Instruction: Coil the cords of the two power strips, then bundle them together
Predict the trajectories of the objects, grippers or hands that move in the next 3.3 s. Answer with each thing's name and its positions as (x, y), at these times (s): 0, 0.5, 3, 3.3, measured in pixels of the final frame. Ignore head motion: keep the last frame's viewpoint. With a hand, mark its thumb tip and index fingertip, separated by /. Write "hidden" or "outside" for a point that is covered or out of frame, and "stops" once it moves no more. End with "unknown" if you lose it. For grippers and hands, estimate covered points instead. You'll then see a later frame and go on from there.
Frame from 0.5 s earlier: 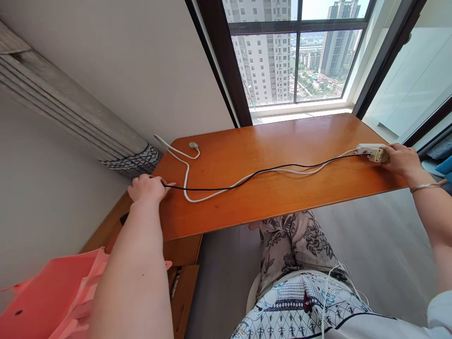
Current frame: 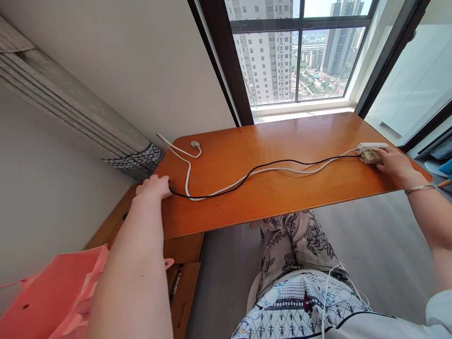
yellowish power strip with black cord: (372, 156) (385, 157) (320, 167) (320, 169)
white power strip with white cord: (371, 146) (371, 146) (307, 157) (307, 158)
left hand: (169, 192)/(169, 182) (238, 169)/(236, 163) (298, 148)/(290, 144) (299, 149)/(291, 151)
right hand: (376, 162)/(371, 149) (338, 164)/(336, 153) outside outside

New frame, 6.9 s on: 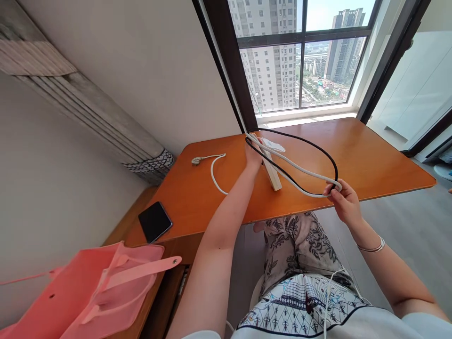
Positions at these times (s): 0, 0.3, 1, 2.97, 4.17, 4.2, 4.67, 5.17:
yellowish power strip with black cord: (273, 173) (274, 173) (276, 175) (312, 194) (298, 192) (296, 193) (293, 208) (292, 203)
white power strip with white cord: (273, 146) (272, 150) (269, 158) (311, 171) (300, 173) (299, 174) (306, 192) (304, 175)
right hand: (328, 189)/(329, 181) (356, 180)/(373, 161) (334, 179)/(335, 176) unknown

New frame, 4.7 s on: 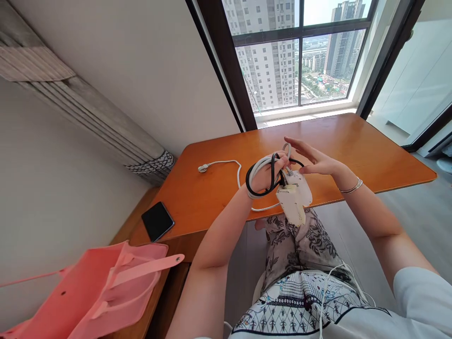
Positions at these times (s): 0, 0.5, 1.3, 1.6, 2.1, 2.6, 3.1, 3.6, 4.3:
yellowish power strip with black cord: (291, 205) (290, 200) (290, 195) (286, 207) (290, 210) (288, 214) (286, 210) (288, 205) (289, 207)
white power strip with white cord: (303, 189) (302, 172) (304, 168) (308, 183) (308, 189) (309, 197) (303, 189) (301, 187) hidden
left hand: (290, 156)/(282, 170) (285, 154)/(280, 168) (270, 142)/(268, 146) (283, 154)/(276, 156) (301, 161)/(291, 163) (303, 166)/(295, 167) (297, 161)/(288, 163) (279, 149)/(275, 153) (271, 143)/(272, 149)
right hand: (295, 172)/(285, 141) (289, 138)/(293, 145) (302, 129)/(314, 132) (302, 130)/(314, 129) (300, 115)/(307, 127) (296, 117)/(297, 131) (298, 124)/(299, 131) (288, 162)/(281, 155) (274, 168)/(279, 155)

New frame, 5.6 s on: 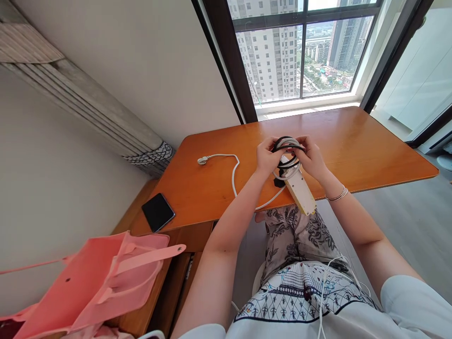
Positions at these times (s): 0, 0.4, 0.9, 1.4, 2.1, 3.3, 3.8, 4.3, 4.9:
yellowish power strip with black cord: (300, 192) (306, 193) (304, 193) (302, 194) (303, 186) (306, 168) (302, 174) (302, 183) (296, 183)
white power strip with white cord: hidden hidden hidden hidden hidden (297, 171) (294, 175) (293, 179) (288, 184)
left hand: (288, 147)/(284, 144) (296, 147)/(288, 149) (294, 142)/(289, 149) (297, 140)/(288, 150) (293, 124)/(297, 132) (247, 160)/(232, 161) (254, 132)/(257, 128) unknown
right hand: (292, 148)/(293, 144) (296, 146)/(293, 137) (301, 145)/(290, 142) (291, 152)/(291, 149) (294, 139)/(292, 138) (320, 99)/(321, 106) (299, 110)/(301, 114) (288, 113)/(291, 120) (289, 110)/(295, 121)

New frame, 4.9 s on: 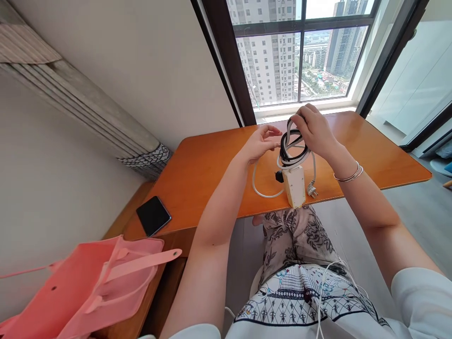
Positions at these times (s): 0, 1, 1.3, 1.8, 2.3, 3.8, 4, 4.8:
yellowish power strip with black cord: (295, 186) (285, 177) (294, 170) (303, 187) (296, 188) (261, 181) (245, 176) (198, 176)
right hand: (289, 114)/(294, 125) (291, 107)/(293, 120) (304, 108)/(306, 123) (322, 107)/(315, 123) (325, 104)/(311, 125) unknown

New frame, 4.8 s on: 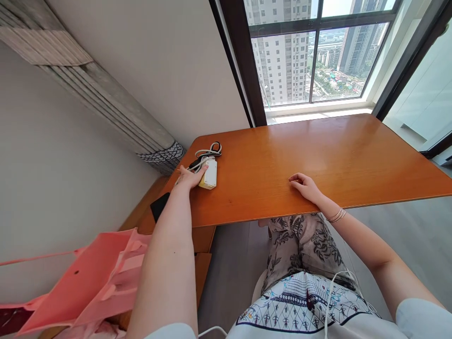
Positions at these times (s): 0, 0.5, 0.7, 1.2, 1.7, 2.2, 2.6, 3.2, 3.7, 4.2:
left hand: (207, 165)/(183, 167) (239, 155)/(231, 146) (273, 163)/(270, 154) (280, 172)/(283, 169) (278, 172)/(282, 171) (278, 171)/(281, 171) (278, 173)/(282, 172) stops
right hand: (291, 182)/(289, 181) (290, 183)/(288, 183) (290, 185)/(287, 184) (288, 177)/(286, 174) (301, 157)/(299, 158) (294, 166)/(292, 167) (295, 168)/(291, 168) (295, 170)/(290, 171) stops

